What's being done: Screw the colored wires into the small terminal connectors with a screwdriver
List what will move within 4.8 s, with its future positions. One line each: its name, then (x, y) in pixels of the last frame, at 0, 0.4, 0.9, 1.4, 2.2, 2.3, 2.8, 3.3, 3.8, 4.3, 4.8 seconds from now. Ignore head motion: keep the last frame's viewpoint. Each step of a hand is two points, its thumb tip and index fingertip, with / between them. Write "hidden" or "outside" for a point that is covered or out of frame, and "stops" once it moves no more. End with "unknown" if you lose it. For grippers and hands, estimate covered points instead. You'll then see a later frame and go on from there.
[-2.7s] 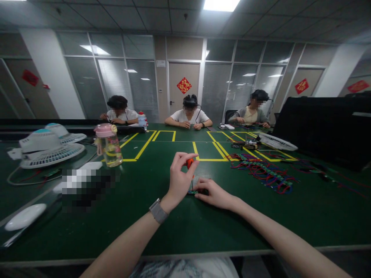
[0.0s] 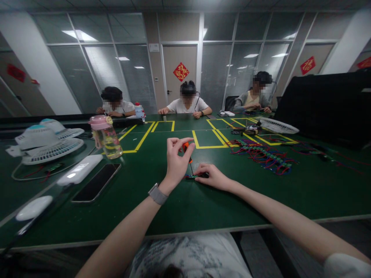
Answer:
left hand: (191, 144)/(192, 140) (193, 146)/(193, 142) (194, 146)/(195, 140) (196, 147)/(197, 140) (187, 144)/(192, 134) stops

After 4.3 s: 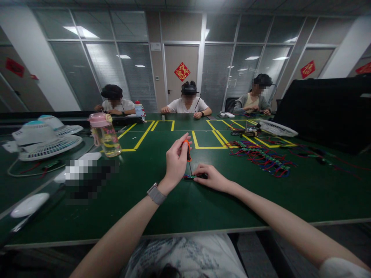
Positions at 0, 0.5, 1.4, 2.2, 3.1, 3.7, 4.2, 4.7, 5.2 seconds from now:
orange-handled screwdriver: (188, 154) (188, 153) (189, 154) (189, 155) (190, 153) (195, 156) stops
left hand: (187, 143)/(189, 134) (186, 143)/(191, 133) (186, 144)/(193, 137) (190, 145)/(192, 141) (192, 146)/(197, 138) (138, 164)/(132, 151) (123, 176)/(115, 167) (123, 176)/(114, 164) (125, 177)/(119, 167)
right hand: (194, 180)/(191, 177) (194, 180)/(191, 177) (194, 179)/(191, 177) (194, 180)/(191, 177) (191, 167)/(189, 156) (192, 161)/(194, 162) stops

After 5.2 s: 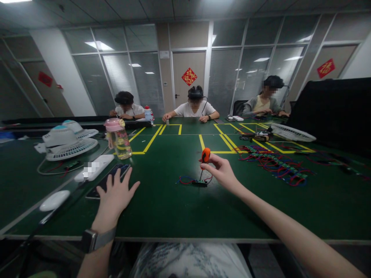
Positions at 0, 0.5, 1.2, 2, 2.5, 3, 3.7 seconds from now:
left hand: (136, 179)/(130, 169) (136, 180)/(130, 169) (136, 181)/(131, 171) (136, 181)/(130, 172) (136, 182)/(131, 172) (147, 185)/(145, 175) (143, 184)/(142, 175)

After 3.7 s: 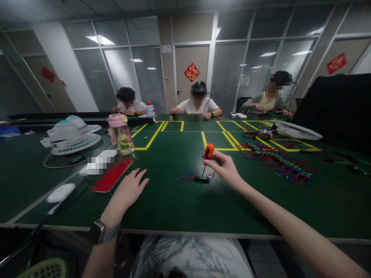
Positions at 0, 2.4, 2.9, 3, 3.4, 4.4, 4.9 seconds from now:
orange-handled screwdriver: (208, 155) (206, 158) (207, 158) (206, 158) (207, 157) (197, 155) (202, 156)
left hand: (146, 179)/(144, 170) (124, 168)/(130, 160) (125, 168)/(130, 160) (125, 169)/(131, 161) (136, 158)/(135, 151) (201, 143)/(202, 140) (204, 146)/(209, 138)
right hand: (204, 162)/(203, 161) (203, 165)/(201, 162) (203, 165)/(201, 162) (203, 165)/(201, 162) (204, 164)/(201, 161) (200, 180)/(198, 178) (202, 181)/(199, 178)

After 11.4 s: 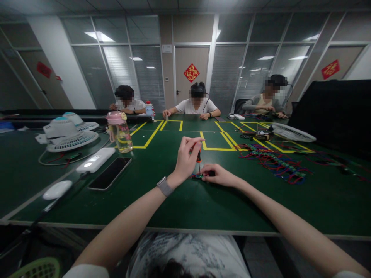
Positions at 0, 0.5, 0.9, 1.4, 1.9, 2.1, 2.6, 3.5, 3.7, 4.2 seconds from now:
left hand: (200, 144)/(204, 141) (206, 149)/(209, 141) (198, 145)/(205, 136) (206, 150)/(206, 144) (198, 145)/(202, 134) (202, 147)/(203, 139) (194, 143)/(201, 134) (198, 146)/(203, 134) (202, 147)/(205, 136) (196, 144)/(201, 134)

